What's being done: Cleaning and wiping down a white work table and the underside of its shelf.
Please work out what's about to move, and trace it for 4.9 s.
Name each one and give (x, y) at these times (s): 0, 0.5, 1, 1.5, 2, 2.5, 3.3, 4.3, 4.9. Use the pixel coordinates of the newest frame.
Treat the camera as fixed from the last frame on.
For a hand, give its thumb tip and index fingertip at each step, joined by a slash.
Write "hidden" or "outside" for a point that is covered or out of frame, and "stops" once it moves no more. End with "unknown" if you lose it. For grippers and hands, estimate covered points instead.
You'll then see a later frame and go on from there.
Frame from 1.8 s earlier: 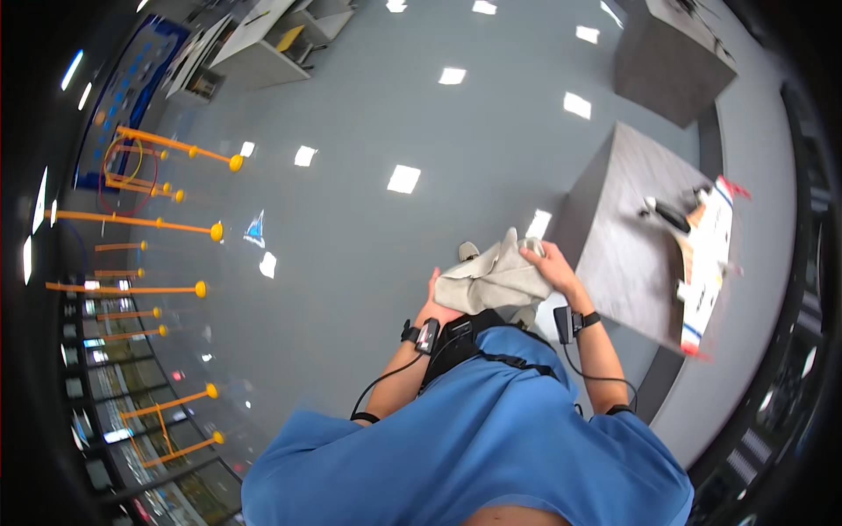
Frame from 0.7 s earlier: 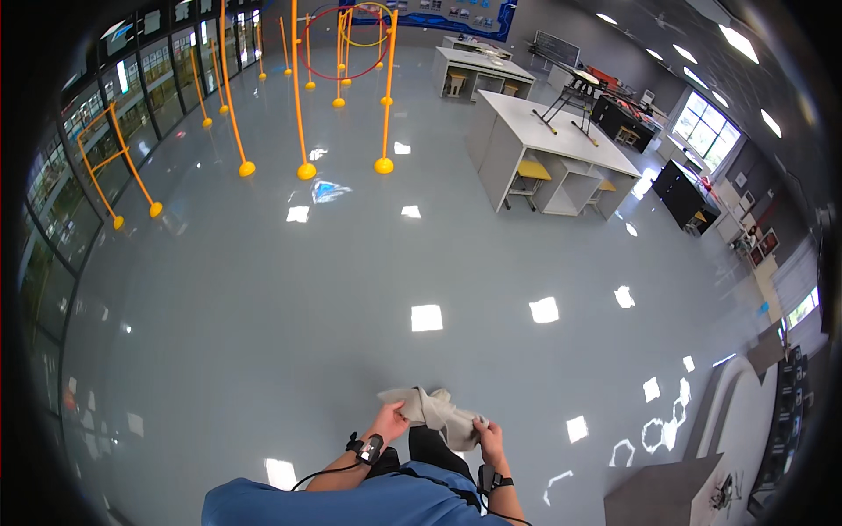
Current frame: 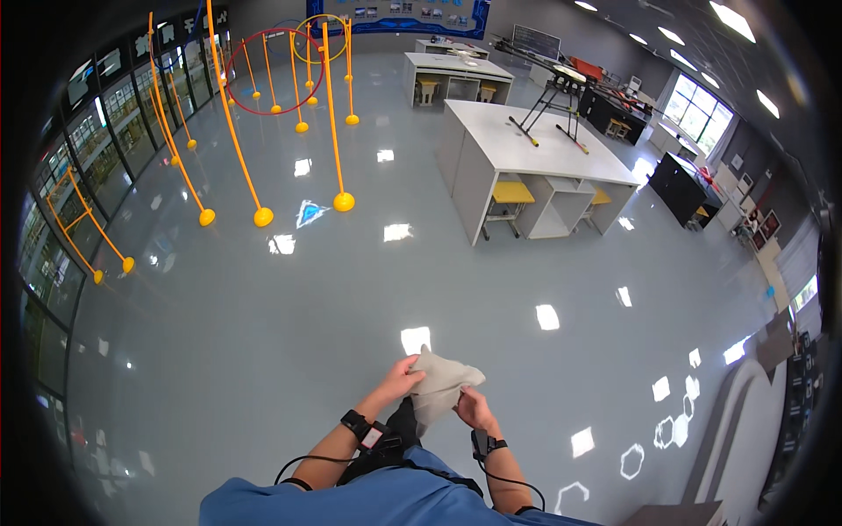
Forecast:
beige cleaning cloth: (441, 381) (459, 330) (486, 303) (501, 251) (524, 198) (509, 201) (480, 199) (489, 195) (504, 200)
left hand: (425, 375)/(427, 359) (444, 314)/(446, 303) (467, 292)/(470, 290) (497, 242)/(489, 234) (514, 183)/(511, 187) (486, 207)/(484, 206) (475, 215)/(456, 223) (488, 219)/(458, 216) (489, 216)/(459, 215)
right hand: (462, 387)/(451, 377) (477, 340)/(480, 334) (501, 308)/(500, 300) (517, 266)/(512, 259) (539, 201)/(537, 197) (527, 213)/(520, 208) (477, 203)/(469, 193) (483, 199)/(483, 188) (501, 206)/(501, 192)

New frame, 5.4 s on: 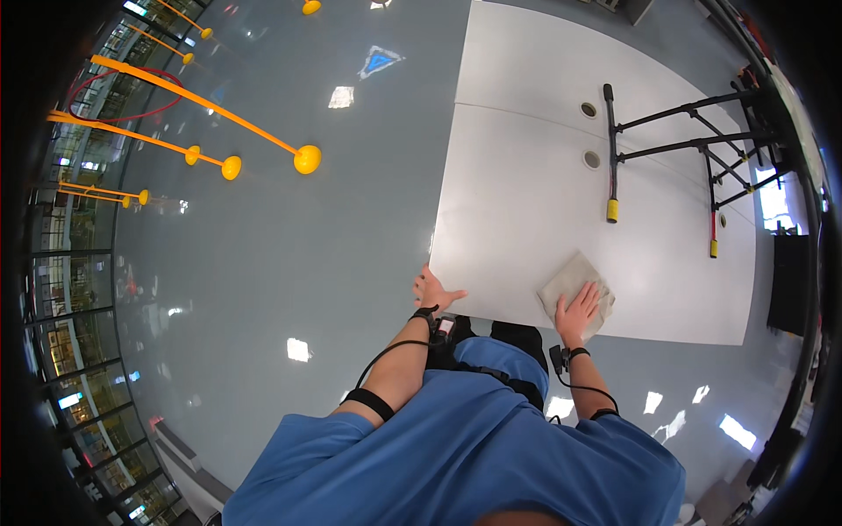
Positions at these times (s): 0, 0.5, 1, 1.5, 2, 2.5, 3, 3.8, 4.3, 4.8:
beige cleaning cloth: (575, 295) (498, 210) (474, 252) (518, 253) (474, 179) (503, 194) (531, 210) (564, 133) (567, 239) (578, 151)
left hand: (466, 296)/(426, 265) (464, 300)/(424, 268) (464, 299)/(424, 267) (466, 297)/(425, 268) (467, 250)/(440, 238) (487, 243)/(457, 227) (481, 244)/(453, 227) unknown
right hand: (562, 297)/(590, 282) (471, 211)/(497, 184) (448, 267)/(461, 231) (493, 265)/(510, 232) (455, 192)/(456, 159) unknown

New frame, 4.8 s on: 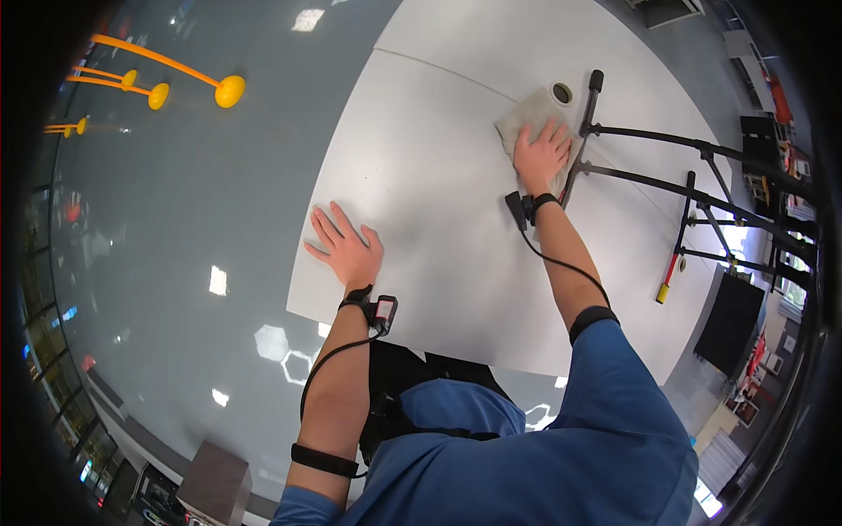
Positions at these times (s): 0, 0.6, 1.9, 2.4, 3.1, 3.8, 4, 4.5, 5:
beige cleaning cloth: (535, 137) (448, 323) (545, 269) (549, 252) (551, 257) (576, 197) (566, 211) (571, 194) (515, 305)
right hand: (526, 127)/(555, 119) (429, 335)/(442, 302) (523, 265)/(561, 247) (540, 233)/(564, 217) (544, 248)/(563, 232) (570, 180)/(586, 176) (559, 196)/(579, 186) (564, 177)/(583, 169) (500, 311)/(517, 280)

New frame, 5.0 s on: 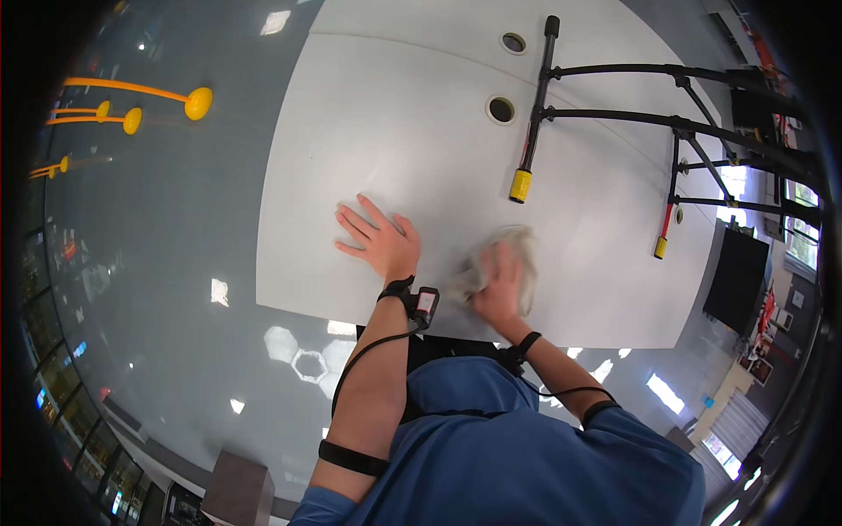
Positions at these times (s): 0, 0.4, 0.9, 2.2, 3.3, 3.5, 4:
beige cleaning cloth: (497, 271) (486, 206) (473, 290) (457, 284) (608, 235) (614, 221) (566, 310)
left hand: (393, 218)/(357, 198) (391, 215)/(356, 195) (390, 210)/(355, 191) (392, 207)/(357, 189) (386, 207)/(349, 191) (374, 201)/(340, 185) (458, 207)/(432, 183)
right hand: (482, 279)/(495, 243) (463, 220)/(472, 176) (458, 317)/(450, 283) (420, 309)/(432, 272) (599, 226)/(618, 216) (607, 210)/(626, 202) (545, 316)/(569, 291)

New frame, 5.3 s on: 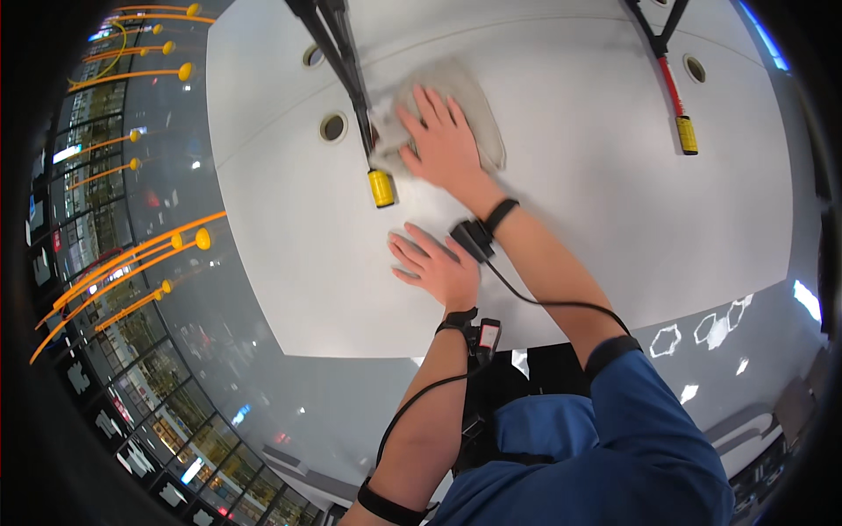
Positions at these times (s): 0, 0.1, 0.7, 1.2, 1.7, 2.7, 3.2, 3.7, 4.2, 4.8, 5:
beige cleaning cloth: (441, 122) (458, 140) (425, 89) (614, 78) (548, 144) (307, 81) (374, 95) (357, 147) (396, 42) (376, 59) (395, 62)
right hand: (404, 147)/(402, 109) (425, 173)/(419, 132) (390, 122)/(380, 82) (585, 75)/(604, 40) (546, 150)/(550, 131) (307, 87)/(306, 66) (361, 110)/(358, 77) (358, 183)/(334, 159) (403, 29)/(398, 20) (358, 90)/(337, 77) (367, 87)/(357, 69)

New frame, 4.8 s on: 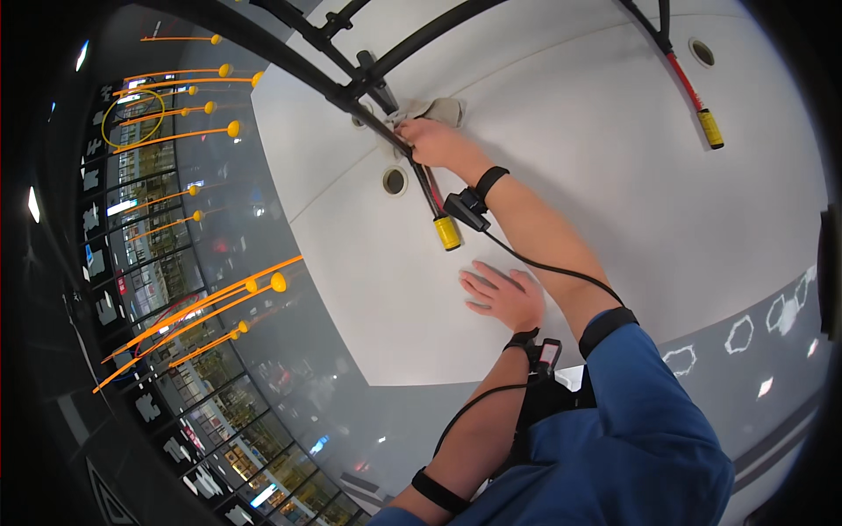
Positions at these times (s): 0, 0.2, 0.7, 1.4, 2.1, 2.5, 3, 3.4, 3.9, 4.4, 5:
beige cleaning cloth: (428, 116) (444, 117) (585, 108) (686, 89) (650, 38) outside (645, 31) hidden outside outside (313, 55)
right hand: (418, 146)/(397, 135) (425, 142)/(413, 127) (593, 120)/(594, 87) (686, 96)/(692, 85) (656, 36)/(654, 16) outside (646, 20)/(644, 13) unknown

